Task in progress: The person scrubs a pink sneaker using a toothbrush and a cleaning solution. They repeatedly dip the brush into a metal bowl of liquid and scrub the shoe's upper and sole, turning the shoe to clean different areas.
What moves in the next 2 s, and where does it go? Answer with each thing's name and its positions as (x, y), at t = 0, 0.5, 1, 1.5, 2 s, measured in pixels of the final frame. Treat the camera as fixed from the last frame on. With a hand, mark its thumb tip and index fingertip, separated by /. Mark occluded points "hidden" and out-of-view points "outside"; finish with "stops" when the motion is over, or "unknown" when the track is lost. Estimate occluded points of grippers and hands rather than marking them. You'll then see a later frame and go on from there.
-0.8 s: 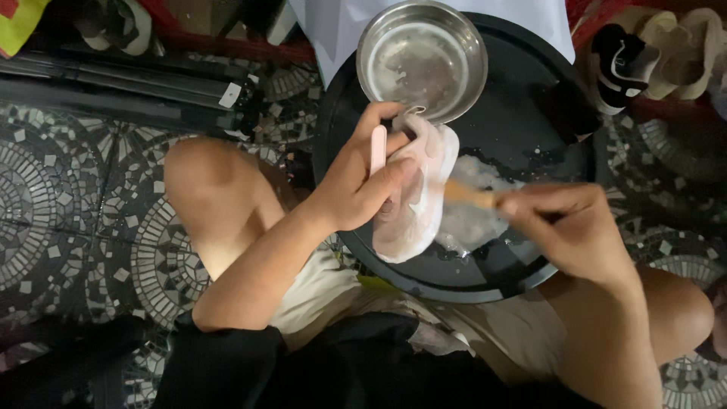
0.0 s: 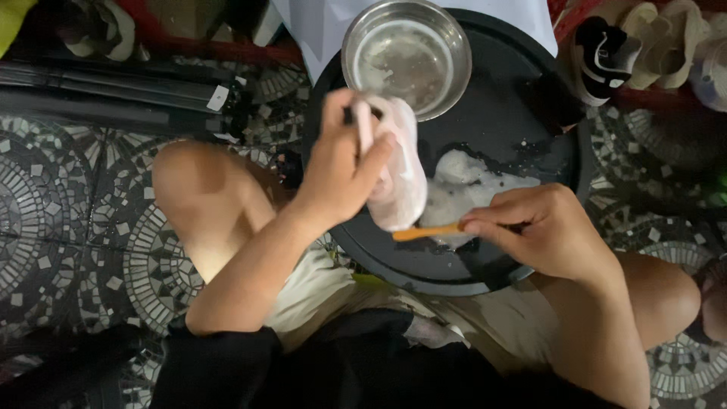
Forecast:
pink sneaker: (393, 165) (385, 131) (396, 145) (416, 193) (415, 201)
orange toothbrush: (445, 229) (439, 205) (451, 199) (471, 184) (472, 192)
left hand: (391, 138)/(386, 137) (375, 113)/(362, 120) (387, 127)/(374, 137) (413, 168)/(403, 179) (411, 178)/(394, 189)
right hand: (467, 232)/(458, 221) (462, 207)/(459, 203) (474, 204)/(470, 203) (494, 203)/(488, 193) (497, 215)/(489, 210)

